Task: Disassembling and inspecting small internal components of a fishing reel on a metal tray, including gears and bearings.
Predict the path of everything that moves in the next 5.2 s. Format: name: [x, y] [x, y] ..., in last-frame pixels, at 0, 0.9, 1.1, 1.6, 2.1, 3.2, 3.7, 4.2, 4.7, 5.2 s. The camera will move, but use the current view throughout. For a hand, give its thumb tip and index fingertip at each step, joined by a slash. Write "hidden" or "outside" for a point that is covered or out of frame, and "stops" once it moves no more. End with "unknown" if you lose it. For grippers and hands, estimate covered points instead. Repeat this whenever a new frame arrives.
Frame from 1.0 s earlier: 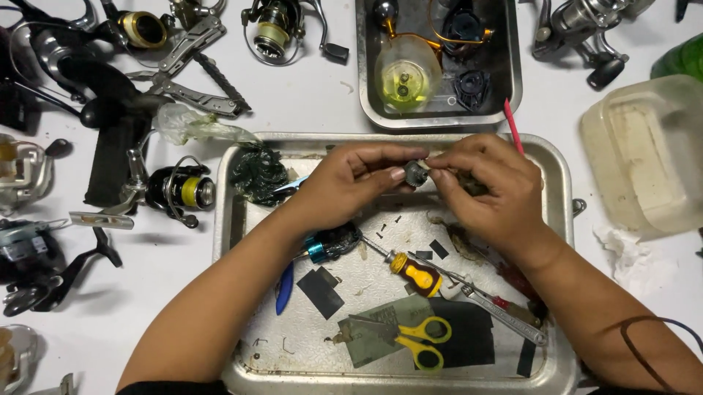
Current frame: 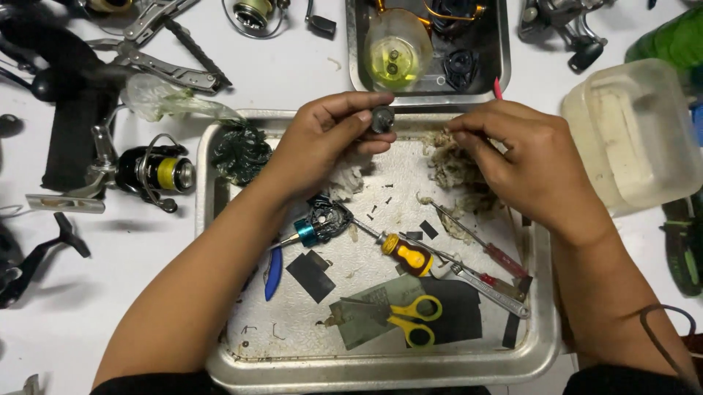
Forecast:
small dark gray reel gear: [381, 120] [400, 145] [399, 145] [385, 137] [380, 118] [398, 135] [400, 143] [402, 145] [405, 150] [407, 154]
thin red-handled screwdriver: [483, 245] [483, 245] [483, 245] [483, 245] [483, 245] [488, 139] [488, 132] [485, 135] [490, 132] [491, 134]
left hand: [372, 122]/[388, 97] [382, 143]/[403, 131] [384, 144]/[405, 131] [381, 122]/[399, 121] [369, 112]/[383, 97] [392, 153]/[402, 120] [397, 165]/[408, 129] [398, 168]/[412, 128] [399, 169]/[404, 137] [398, 169]/[412, 138]
right hand: [457, 137]/[450, 130] [444, 139]/[436, 129] [438, 139]/[426, 132] [450, 195]/[441, 181] [473, 206]/[468, 191] [499, 151]/[455, 136] [487, 132]/[461, 128] [490, 140]/[456, 133] [498, 139]/[460, 130] [491, 132]/[463, 132]

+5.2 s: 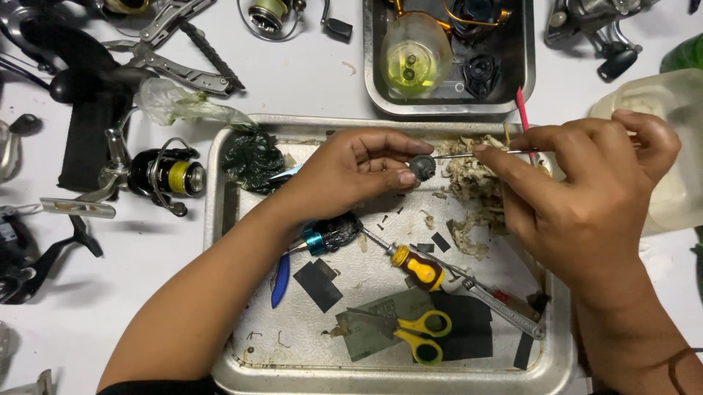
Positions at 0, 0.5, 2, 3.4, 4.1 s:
left hand: [412, 184]/[428, 150] [413, 182]/[430, 150] [413, 175]/[438, 151] [411, 173]/[428, 164] [412, 172]/[430, 164]
right hand: [512, 149]/[482, 149] [516, 153]/[481, 151] [509, 160]/[474, 158] stops

